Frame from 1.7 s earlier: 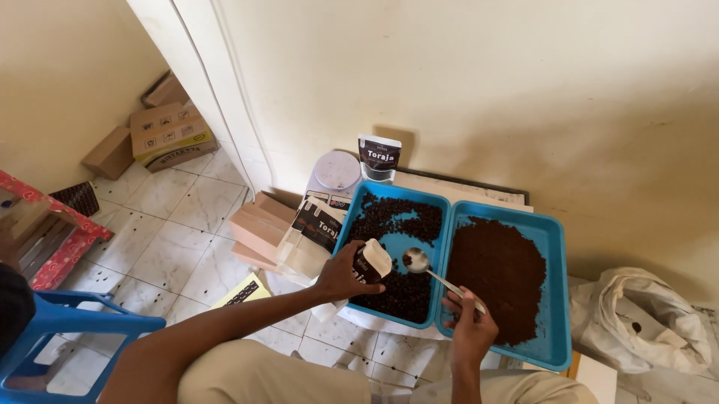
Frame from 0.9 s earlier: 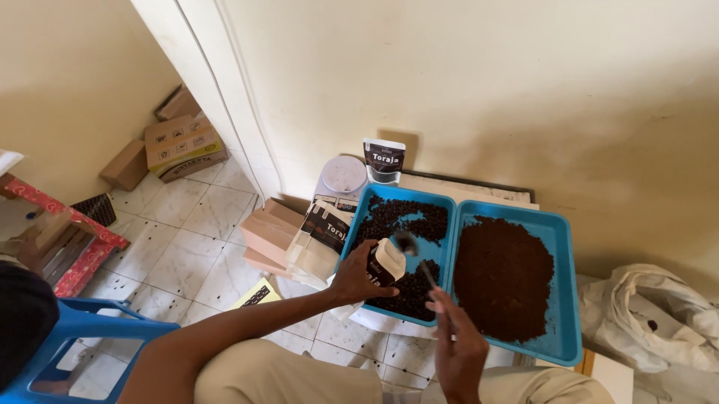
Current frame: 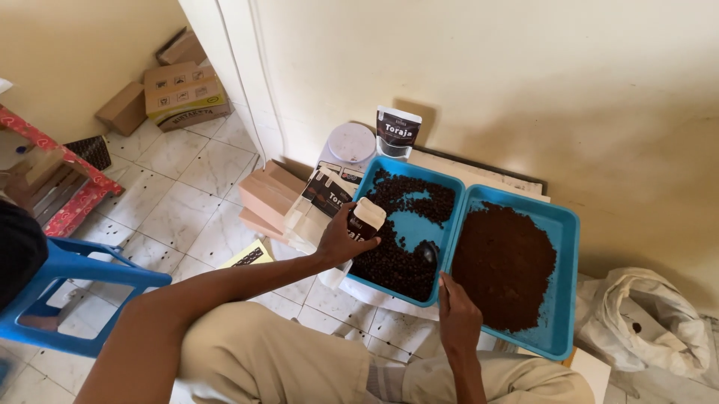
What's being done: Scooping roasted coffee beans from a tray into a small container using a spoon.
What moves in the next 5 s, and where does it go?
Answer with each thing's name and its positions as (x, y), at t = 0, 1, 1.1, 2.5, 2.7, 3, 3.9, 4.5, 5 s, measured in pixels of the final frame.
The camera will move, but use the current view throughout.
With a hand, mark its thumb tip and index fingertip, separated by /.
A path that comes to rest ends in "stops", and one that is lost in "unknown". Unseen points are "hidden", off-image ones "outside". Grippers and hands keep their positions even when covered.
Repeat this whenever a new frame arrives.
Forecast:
open brown and white Toraja coffee pouch: (365, 220) (372, 240) (369, 240) (372, 245) (374, 248) (379, 249) (362, 233) (375, 242) (371, 243)
metal spoon: (437, 265) (421, 279) (421, 278) (445, 277) (449, 275) (446, 256) (431, 256) stops
left hand: (379, 241)/(359, 207) (381, 267)/(370, 227) (381, 265)/(367, 228) (379, 275)/(371, 230) (380, 280)/(372, 234) (381, 282)/(378, 233) (375, 259)/(356, 224) (383, 267)/(375, 226) (378, 269)/(365, 233)
right hand: (438, 288)/(441, 271) (430, 307)/(431, 294) (429, 309)/(431, 294) (468, 303)/(466, 293) (476, 300)/(473, 292) (457, 297)/(464, 282) (436, 287)/(439, 270) (449, 283)/(447, 271) (450, 271)/(445, 264)

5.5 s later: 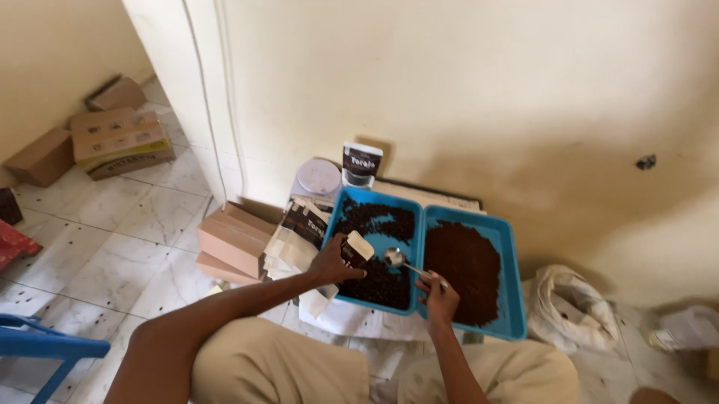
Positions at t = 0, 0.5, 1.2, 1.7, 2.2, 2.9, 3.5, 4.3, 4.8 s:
open brown and white Toraja coffee pouch: (355, 250) (335, 259) (327, 267) (334, 240) (373, 186) (361, 224) (363, 265) (354, 266) (350, 267)
metal spoon: (411, 268) (416, 257) (413, 262) (425, 266) (418, 245) (416, 261) (438, 255) (411, 255) (397, 255)
left hand: (367, 273)/(346, 238) (351, 284)/(326, 249) (341, 295)/(324, 257) (348, 264)/(333, 228) (389, 213)/(370, 175) (376, 244)/(355, 202) (377, 283)/(353, 243) (365, 286)/(341, 249) (367, 280)/(337, 252)
right hand: (434, 273)/(429, 269) (434, 262)/(430, 260) (436, 269)/(429, 266) (451, 268)/(443, 266) (448, 245)/(440, 245) (444, 263)/(437, 261) (461, 266)/(457, 263) (427, 271)/(426, 264) (414, 270)/(411, 264)

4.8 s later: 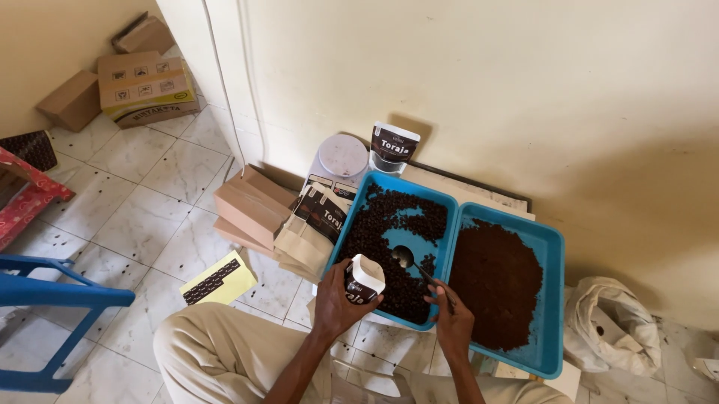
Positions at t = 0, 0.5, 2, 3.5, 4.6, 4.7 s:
metal spoon: (420, 270) (423, 273) (428, 280) (436, 281) stops
right hand: (439, 292)/(436, 281) (451, 287)/(446, 280) (448, 299)/(445, 289) (449, 313)/(452, 298) (461, 300)/(456, 292) (464, 299)/(459, 293)

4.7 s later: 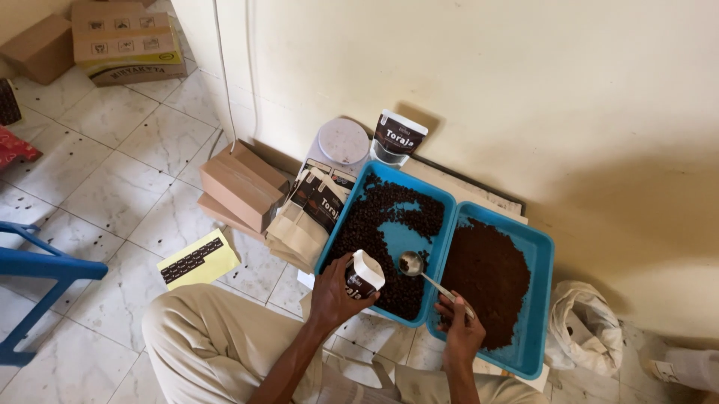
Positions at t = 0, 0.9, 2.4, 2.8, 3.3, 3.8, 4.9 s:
open brown and white Toraja coffee pouch: (363, 276) (365, 278) (363, 274) (363, 281) (365, 278) (365, 277) (315, 258)
metal spoon: (430, 281) (429, 275) (426, 269) (429, 271) (434, 272) (409, 280) (437, 278)
left hand: (378, 295)/(352, 254) (378, 297)/(353, 255) (376, 298)/(351, 256) (374, 303)/(352, 259) (380, 299)/(354, 256) (380, 298)/(356, 255) (345, 277)/(294, 232)
right hand: (459, 299)/(453, 293) (445, 306)/(446, 292) (443, 293)/(438, 282) (450, 287)/(444, 279) (463, 294)/(457, 286) (437, 318)/(437, 304) (457, 301)/(457, 293)

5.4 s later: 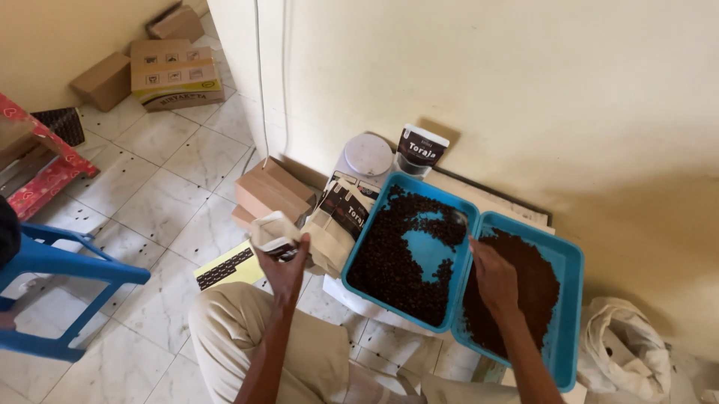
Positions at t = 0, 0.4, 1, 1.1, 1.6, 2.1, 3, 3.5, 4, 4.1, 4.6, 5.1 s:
open brown and white Toraja coffee pouch: (276, 237) (298, 243) (312, 239) (317, 241) (330, 247) (371, 271) (383, 281) stops
metal spoon: (466, 230) (461, 235) (437, 287) (426, 283) (405, 270) (423, 278) (439, 275) (460, 283) (453, 282) (454, 283) (442, 280) (437, 283)
left hand: (311, 238)/(267, 224) (333, 248)/(286, 223) (338, 249)/(302, 222) (340, 251)/(306, 223) (351, 260)/(318, 225) (385, 287)/(362, 246) (395, 302)/(375, 257) (398, 303)/(378, 256) (392, 297)/(371, 255) stops
right hand: (472, 251)/(469, 236) (466, 259)/(457, 243) (443, 288)/(440, 281) (439, 284)/(435, 278) (423, 287)/(422, 277) (441, 305)/(440, 292) (459, 305)/(458, 292) (482, 315)/(481, 305) (461, 322)/(464, 306) (462, 318)/(466, 302) (452, 309)/(454, 296) (455, 311)/(455, 299)

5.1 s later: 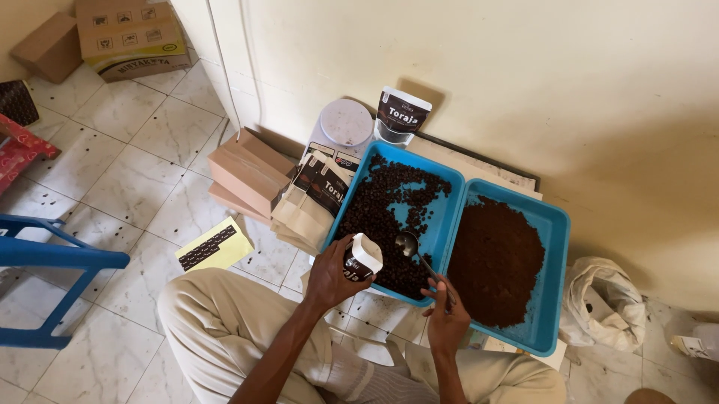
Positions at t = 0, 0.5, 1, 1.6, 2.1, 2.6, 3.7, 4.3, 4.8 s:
metal spoon: (421, 259) (432, 267) (403, 262) (442, 256) (421, 254) (418, 258) (416, 259) (409, 245) (417, 250)
right hand: (439, 288)/(439, 275) (459, 291)/(455, 282) (419, 310)/(422, 291) (448, 286)/(451, 272) (430, 280)/(432, 265) (437, 283)/(437, 269) (430, 305)/(433, 287) (421, 271)/(422, 256) (438, 273)/(437, 260)

